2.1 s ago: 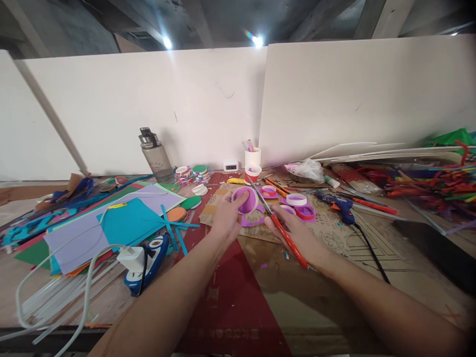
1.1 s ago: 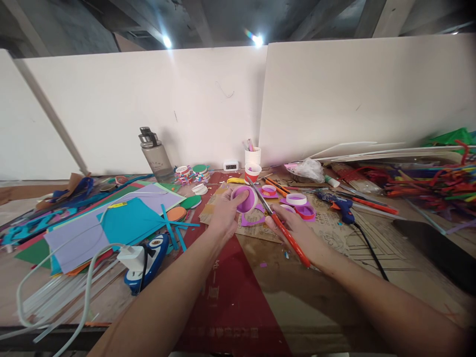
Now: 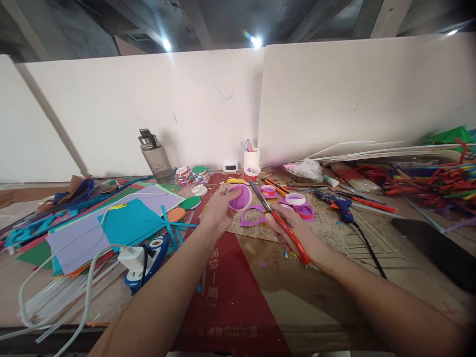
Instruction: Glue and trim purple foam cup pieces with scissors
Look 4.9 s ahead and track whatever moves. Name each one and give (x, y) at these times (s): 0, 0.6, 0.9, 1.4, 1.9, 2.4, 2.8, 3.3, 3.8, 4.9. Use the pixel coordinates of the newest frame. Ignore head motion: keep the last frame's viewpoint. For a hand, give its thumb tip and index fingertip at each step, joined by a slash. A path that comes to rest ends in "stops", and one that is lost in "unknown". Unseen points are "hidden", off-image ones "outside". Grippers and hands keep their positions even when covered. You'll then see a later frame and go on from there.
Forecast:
scissors with red and yellow handles: (277, 217) (276, 213) (278, 212) (268, 257) (263, 266) (263, 266) (263, 266) (263, 266) (263, 266) (261, 263)
white-rimmed purple foam cup piece: (239, 197) (244, 196) (244, 197) (213, 194) (223, 216) (236, 224) (245, 229) (242, 232) stops
purple foam offcut ring: (252, 217) (252, 217) (252, 217) (252, 217) (252, 217) (253, 221) (251, 249) hidden hidden hidden
red-sided purple foam cup piece: (286, 206) (286, 206) (286, 206) (286, 206) (286, 206) (286, 206) (286, 206) (282, 216) (266, 206) (225, 190)
left hand: (245, 188)/(241, 187) (242, 188)/(237, 185) (239, 188)/(232, 188) (213, 179)/(209, 177) (226, 197)/(222, 193) (235, 201)/(231, 199) (241, 204)/(239, 204) (240, 201)/(240, 202) (266, 200)/(264, 205) (224, 183)/(222, 182)
right hand: (261, 220)/(268, 224) (261, 217)/(268, 219) (263, 217)/(266, 218) (272, 268)/(260, 252) (260, 229)/(260, 234) (261, 230)/(260, 231) (270, 252)/(263, 248) (290, 215)/(285, 215) (275, 211)/(271, 215) (276, 275)/(253, 252)

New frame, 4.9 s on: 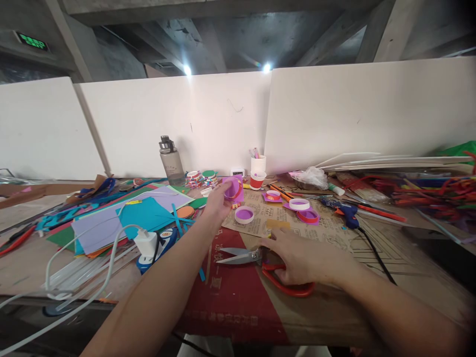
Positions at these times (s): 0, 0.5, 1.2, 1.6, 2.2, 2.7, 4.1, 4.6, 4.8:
scissors with red and yellow handles: (264, 259) (280, 208) (281, 213) stops
red-sided purple foam cup piece: (232, 189) (221, 185) (252, 196) stops
left hand: (231, 183)/(229, 182) (222, 180)/(218, 177) (252, 189)/(248, 186) (253, 189)/(250, 185) (252, 188)/(249, 185) (253, 189)/(250, 185) (260, 189)/(254, 188) (260, 188)/(254, 188) (263, 191)/(256, 189)
right hand: (279, 272)/(257, 250) (276, 221)/(264, 195) (266, 214)/(270, 216) (266, 215)/(275, 219) (264, 216)/(265, 214) (266, 217)/(272, 220) (267, 218)/(275, 221) (266, 218)/(274, 221) (266, 218)/(272, 219)

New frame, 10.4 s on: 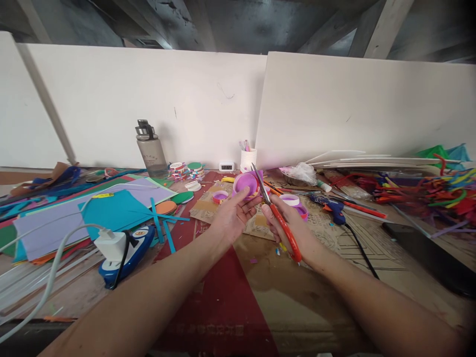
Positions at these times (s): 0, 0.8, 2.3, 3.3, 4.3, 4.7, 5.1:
left hand: (251, 187)/(248, 190) (249, 187)/(240, 189) (250, 187)/(240, 186) (256, 189)/(246, 189) (252, 186)/(238, 186) (254, 188)/(243, 186) (253, 188)/(243, 183)

